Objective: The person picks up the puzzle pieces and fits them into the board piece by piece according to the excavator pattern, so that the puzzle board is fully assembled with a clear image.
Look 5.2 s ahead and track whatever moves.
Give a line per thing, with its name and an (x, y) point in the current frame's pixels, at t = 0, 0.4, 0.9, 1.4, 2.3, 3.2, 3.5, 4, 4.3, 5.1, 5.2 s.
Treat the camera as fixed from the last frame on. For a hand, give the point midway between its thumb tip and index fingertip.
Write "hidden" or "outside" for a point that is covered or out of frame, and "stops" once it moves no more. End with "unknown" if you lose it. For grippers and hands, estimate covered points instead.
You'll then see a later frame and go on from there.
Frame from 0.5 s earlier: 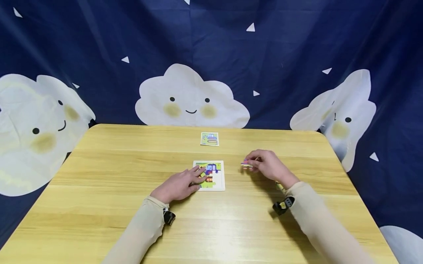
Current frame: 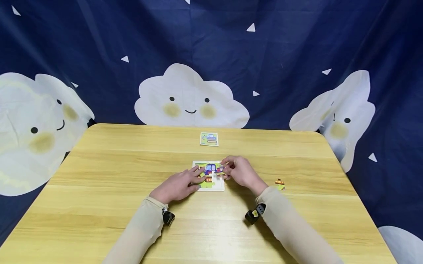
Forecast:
right hand: (221, 170) (219, 174) (217, 173) (216, 173) (219, 173) (220, 172) (219, 172) (217, 173) (217, 174) (275, 181) (279, 184)

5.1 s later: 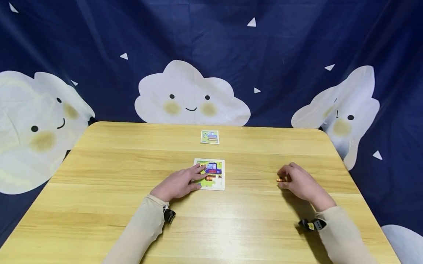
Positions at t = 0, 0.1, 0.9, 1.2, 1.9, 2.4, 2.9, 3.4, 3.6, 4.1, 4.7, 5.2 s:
orange and green puzzle piece: (280, 181) (281, 182) (279, 182) (261, 182) (233, 182) (222, 181) (218, 181) stops
right hand: (277, 180) (280, 183) (278, 179) (262, 178) (233, 179) (221, 178) (218, 178) stops

